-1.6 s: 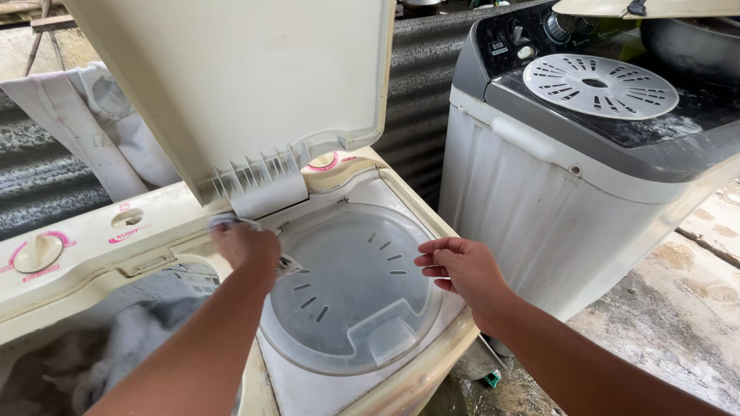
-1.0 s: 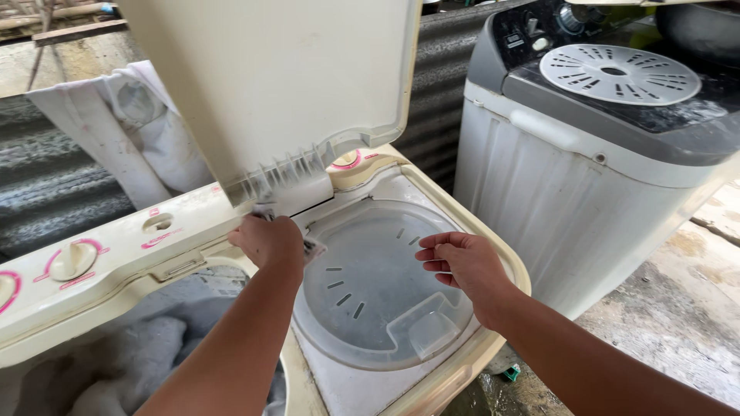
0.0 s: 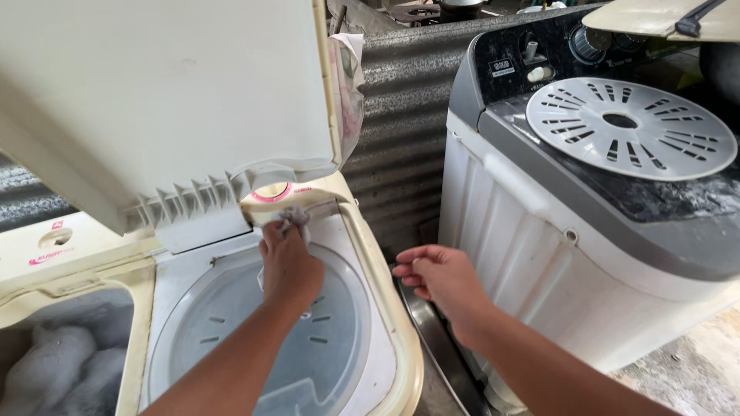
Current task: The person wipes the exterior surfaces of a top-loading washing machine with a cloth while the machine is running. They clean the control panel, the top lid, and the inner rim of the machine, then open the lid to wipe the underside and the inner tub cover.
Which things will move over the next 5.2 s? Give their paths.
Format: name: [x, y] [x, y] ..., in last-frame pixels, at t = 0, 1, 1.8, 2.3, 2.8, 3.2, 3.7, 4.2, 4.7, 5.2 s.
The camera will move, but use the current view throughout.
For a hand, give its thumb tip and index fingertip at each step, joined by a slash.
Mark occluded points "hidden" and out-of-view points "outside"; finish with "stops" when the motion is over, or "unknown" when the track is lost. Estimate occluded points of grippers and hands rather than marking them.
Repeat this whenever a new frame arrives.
white printed cloth: [295, 221] [286, 251] [205, 247] [258, 239] [284, 238] [286, 229] [336, 215] [344, 215] [323, 218] [332, 211]
left hand: [302, 263]/[300, 237] [288, 277]/[293, 248] [221, 280]/[210, 260] [271, 256]/[267, 247] [306, 261]/[292, 239] [324, 252]/[310, 244] [329, 234]/[334, 217] [328, 226]/[338, 215] [327, 237]/[333, 224] [331, 225]/[340, 217]
right hand: [415, 266]/[399, 263] [378, 271]/[378, 254] [379, 264]/[370, 258] [376, 266]/[370, 260] stops

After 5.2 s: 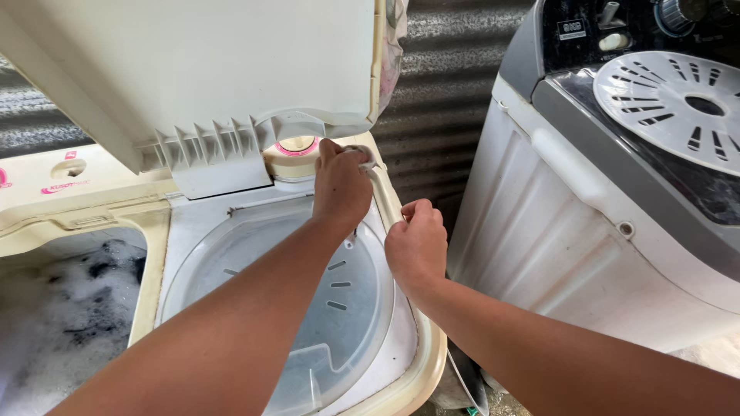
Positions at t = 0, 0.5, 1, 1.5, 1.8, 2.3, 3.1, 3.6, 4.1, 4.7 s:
white printed cloth: [362, 159] [359, 159] [391, 178] [399, 176] [428, 197] [355, 168] [316, 257] [306, 263] [329, 253] [307, 268]
left hand: [360, 174]/[370, 167] [366, 182]/[371, 171] [370, 183]/[386, 179] [376, 188]/[393, 178] [398, 191]/[418, 183] [345, 183]/[361, 161] [305, 202]/[295, 191] [295, 204]/[294, 198] [313, 191]/[309, 193] [304, 195]/[305, 191]

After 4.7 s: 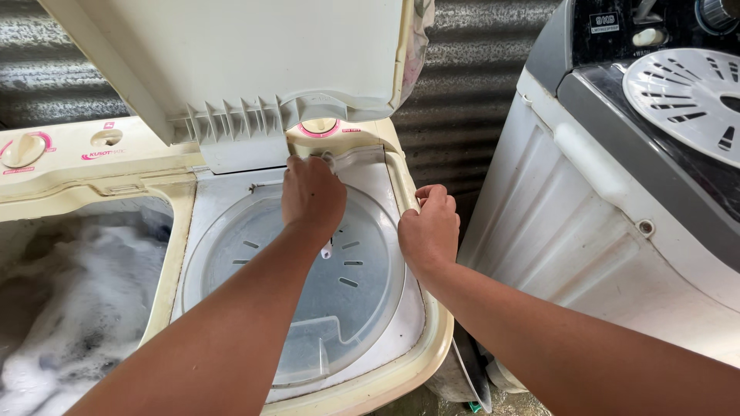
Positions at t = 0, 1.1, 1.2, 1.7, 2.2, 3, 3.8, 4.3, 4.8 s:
white printed cloth: [326, 247] [368, 153] [372, 152] [404, 159] [433, 186] [356, 230] [376, 261] [428, 164] [461, 240]
left hand: [327, 178]/[328, 174] [364, 169]/[372, 151] [363, 164]/[370, 154] [400, 162]/[402, 159] [417, 181]/[430, 184] [368, 180]/[375, 166] [394, 218]/[399, 203] [412, 176]/[426, 170] [456, 240]/[479, 223]
right hand: [415, 214]/[421, 197] [416, 214]/[422, 197] [415, 213]/[421, 196] [417, 213]/[422, 196] [447, 201]/[453, 195] [442, 225]/[420, 235] [500, 252]/[481, 249] [507, 265]/[488, 261] [567, 298]/[554, 284]

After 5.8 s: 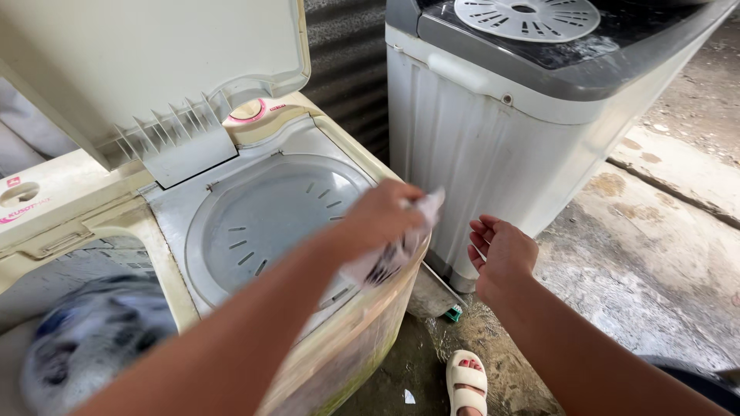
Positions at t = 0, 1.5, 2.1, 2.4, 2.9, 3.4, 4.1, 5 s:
white printed cloth: [399, 245] [401, 236] outside [215, 290] [239, 283] [283, 270] [184, 292] [189, 279]
translucent round spin tub cover: [277, 229] [277, 229] [277, 229] [277, 229] [277, 229] [277, 229] [299, 219] [301, 219]
left hand: [417, 218]/[418, 200] [368, 298]/[376, 255] outside [274, 311]/[217, 263] [167, 277]/[196, 256] [273, 299]/[271, 281] [183, 317]/[172, 304] [228, 301]/[199, 293]
right hand: [495, 225]/[483, 218] [436, 185]/[423, 173] [392, 205]/[370, 191] [381, 218]/[361, 206] [368, 218]/[355, 202] [340, 301]/[320, 247] [338, 289]/[318, 261] [313, 152]/[327, 118]

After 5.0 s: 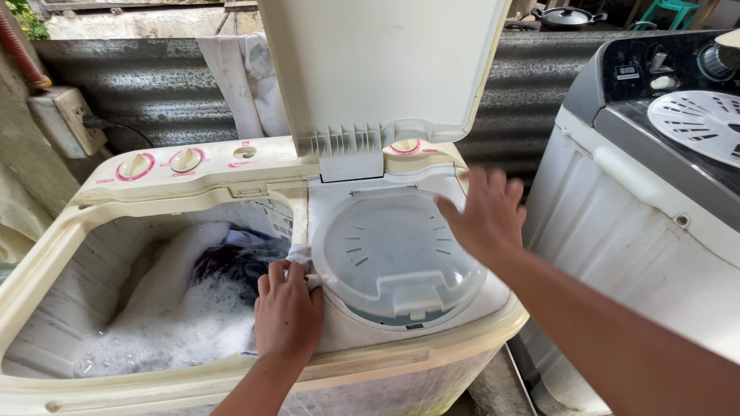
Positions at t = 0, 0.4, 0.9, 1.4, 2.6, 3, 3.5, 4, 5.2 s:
white printed cloth: [299, 259] [303, 218] [316, 167] [345, 215] [412, 317] [469, 275] [387, 240] [358, 190] [349, 228]
translucent round spin tub cover: [400, 252] [389, 190] [376, 113] stops
left hand: [318, 289]/[301, 273] [306, 213]/[309, 217] [317, 168]/[315, 158] [328, 221]/[341, 219] [397, 324]/[407, 330] [456, 292]/[473, 282] [425, 233]/[440, 207] [361, 228]/[356, 202] [386, 209]/[382, 205]
right hand: [436, 201]/[459, 178] [452, 208]/[472, 196] [426, 294]/[426, 260] [437, 294]/[430, 271] [499, 257]/[501, 236] stops

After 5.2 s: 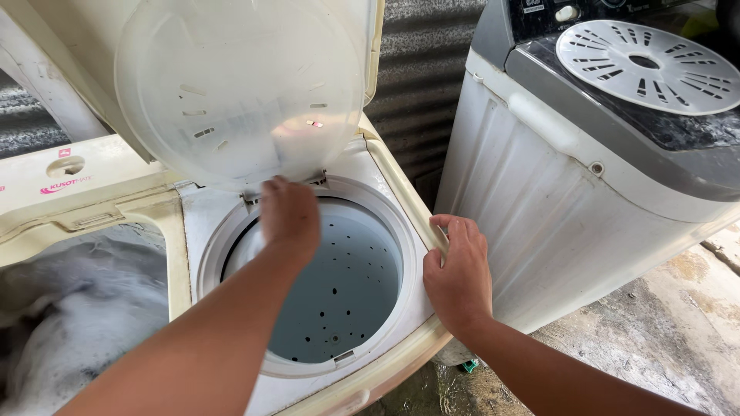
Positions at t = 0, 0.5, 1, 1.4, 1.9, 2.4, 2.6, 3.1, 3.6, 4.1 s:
white printed cloth: [254, 240] [385, 256] [323, 360] [344, 367] [435, 275] [259, 185] [184, 166] [337, 74] [154, 23] [270, 72]
left hand: [298, 207]/[293, 203] [387, 228]/[398, 213] [298, 359]/[345, 360] [345, 404]/[384, 374] [423, 315]/[447, 299] [207, 170]/[186, 156] [237, 157]/[176, 154] [300, 78]/[260, 74] [237, 51]/outside [318, 74]/outside
right hand: [437, 254]/[436, 225] [446, 249]/[438, 229] [444, 250]/[437, 229] [454, 228]/[454, 222] [483, 224]/[471, 227] [452, 229]/[453, 232] [448, 229]/[450, 230] [444, 233]/[449, 230] [444, 238]/[448, 238] [443, 236]/[447, 236]

